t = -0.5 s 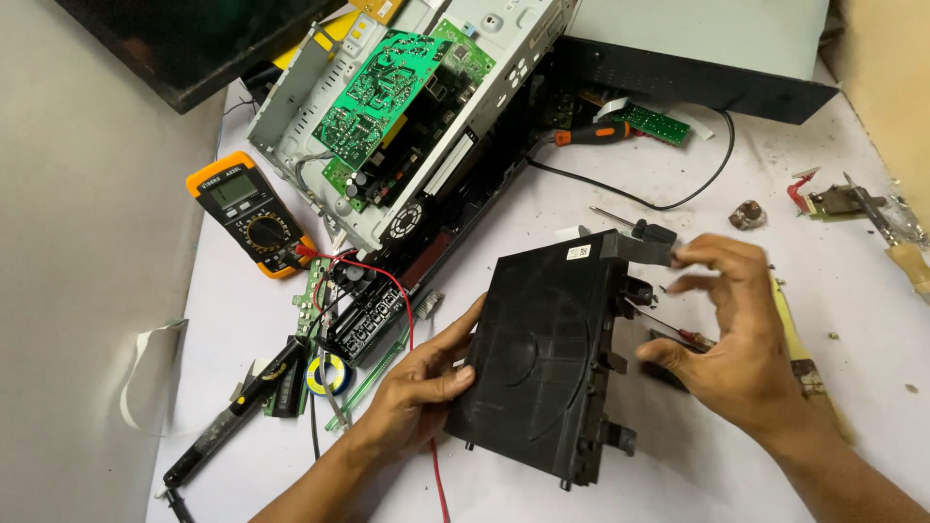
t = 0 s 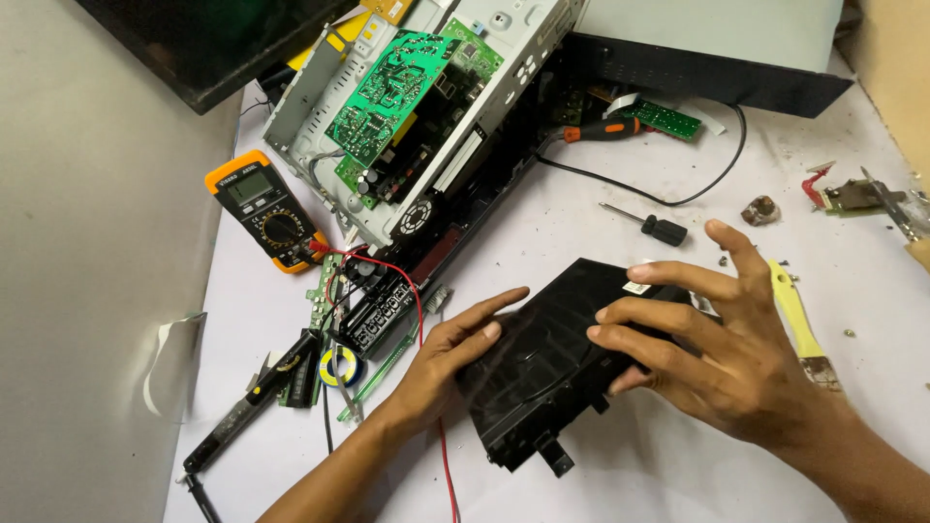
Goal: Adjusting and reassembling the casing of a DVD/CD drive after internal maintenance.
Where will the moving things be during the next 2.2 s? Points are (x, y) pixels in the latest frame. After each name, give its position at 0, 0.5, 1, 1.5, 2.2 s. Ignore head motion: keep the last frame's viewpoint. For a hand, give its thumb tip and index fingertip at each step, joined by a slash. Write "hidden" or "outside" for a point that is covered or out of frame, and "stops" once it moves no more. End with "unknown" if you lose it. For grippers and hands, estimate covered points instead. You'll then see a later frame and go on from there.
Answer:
black plastic DVD drive: (564, 360) (575, 343) (586, 351) (580, 355) (546, 322)
left hand: (499, 331)/(525, 293) (518, 406)/(502, 331) (524, 413)/(514, 361) (512, 414)/(507, 371) (543, 435)/(542, 439)
right hand: (606, 373)/(600, 328) (607, 361)/(618, 308) (598, 390)/(600, 328) (599, 386)/(591, 346) (618, 338)/(597, 328)

